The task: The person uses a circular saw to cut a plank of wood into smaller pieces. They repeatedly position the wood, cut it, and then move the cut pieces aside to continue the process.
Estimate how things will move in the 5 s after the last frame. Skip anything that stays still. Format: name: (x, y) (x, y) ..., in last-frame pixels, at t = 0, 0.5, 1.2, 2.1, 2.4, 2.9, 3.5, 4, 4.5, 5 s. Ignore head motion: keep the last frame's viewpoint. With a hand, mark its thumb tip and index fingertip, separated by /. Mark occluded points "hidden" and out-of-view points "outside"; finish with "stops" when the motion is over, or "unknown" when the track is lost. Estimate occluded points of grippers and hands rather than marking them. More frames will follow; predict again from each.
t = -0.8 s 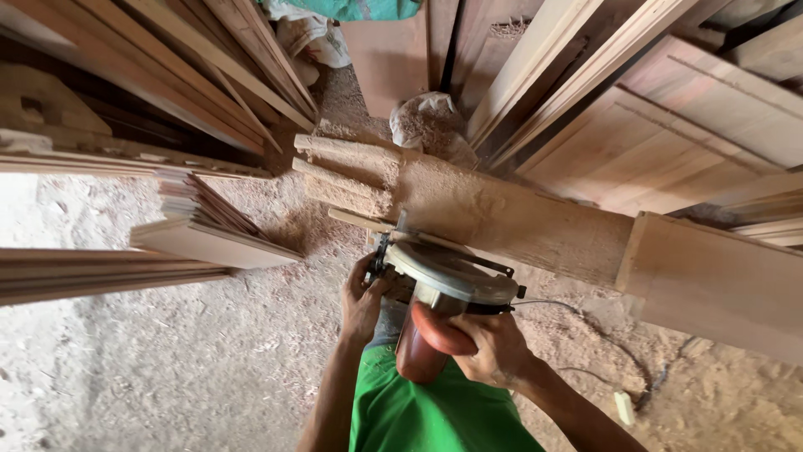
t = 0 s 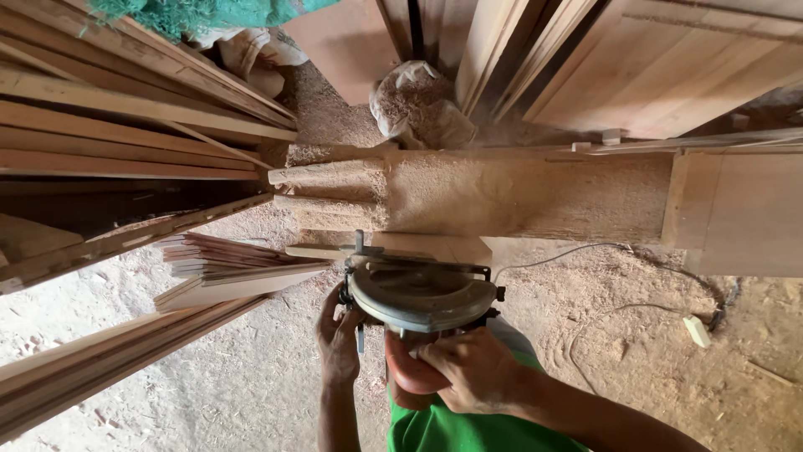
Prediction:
circular saw with red handle: (418, 305) (365, 309) (587, 325) (505, 310) (486, 311) (469, 305) (428, 301) (408, 299) (338, 305) (617, 336)
left hand: (359, 306)/(349, 282) (306, 312)/(296, 292) (422, 324)/(419, 311) (439, 309)/(427, 282) (421, 309)/(411, 284) (404, 310)/(392, 284) (365, 308)/(352, 285) (343, 305)/(335, 285) (266, 317)/(252, 292) (416, 253)/(409, 250)
right hand: (431, 377)/(421, 358) (390, 385)/(367, 356) (580, 380)/(573, 357) (542, 377)/(524, 354) (525, 376)/(510, 356) (506, 361)/(497, 344) (459, 353)/(457, 344) (435, 361)/(423, 344) (367, 365)/(345, 350) (584, 375)/(583, 357)

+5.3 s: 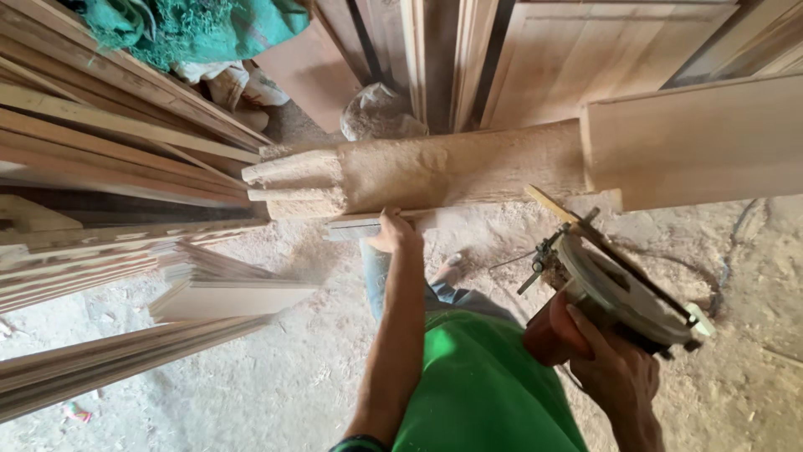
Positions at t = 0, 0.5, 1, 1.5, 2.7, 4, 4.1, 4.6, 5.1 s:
circular saw with red handle: (602, 299) (625, 330) (640, 349) (638, 344) (525, 248) (537, 260) (537, 261) (494, 241) (486, 229)
short wooden board: (374, 226) (442, 267) (513, 267) (420, 224) (377, 221) (386, 217) (386, 217) (370, 220) (370, 220)
left hand: (394, 206)/(367, 222) (457, 280)/(445, 272) (488, 277)/(496, 267) (407, 234)/(413, 227) (384, 229)/(387, 217) (408, 208)/(407, 198) (405, 209)/(404, 198) (435, 245)/(408, 227) (430, 249)/(410, 227)
right hand: (582, 342)/(570, 308) (594, 365)/(596, 339) (607, 380)/(613, 352) (603, 369)/(608, 344) (533, 292)/(524, 266) (547, 303)/(541, 268) (548, 303)/(542, 269) (519, 281)/(507, 259) (514, 269)/(508, 254)

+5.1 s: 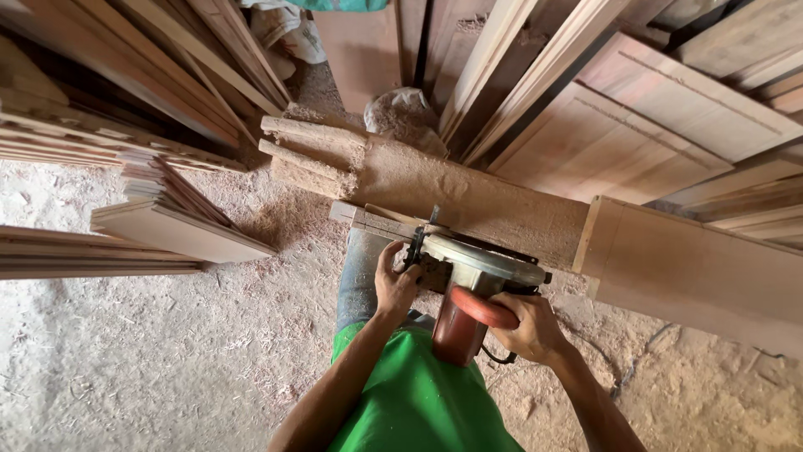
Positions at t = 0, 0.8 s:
circular saw with red handle: (477, 274) (445, 276)
left hand: (416, 270)/(404, 242) (384, 269)/(382, 246)
right hand: (491, 321)/(491, 306) (454, 315)/(451, 309)

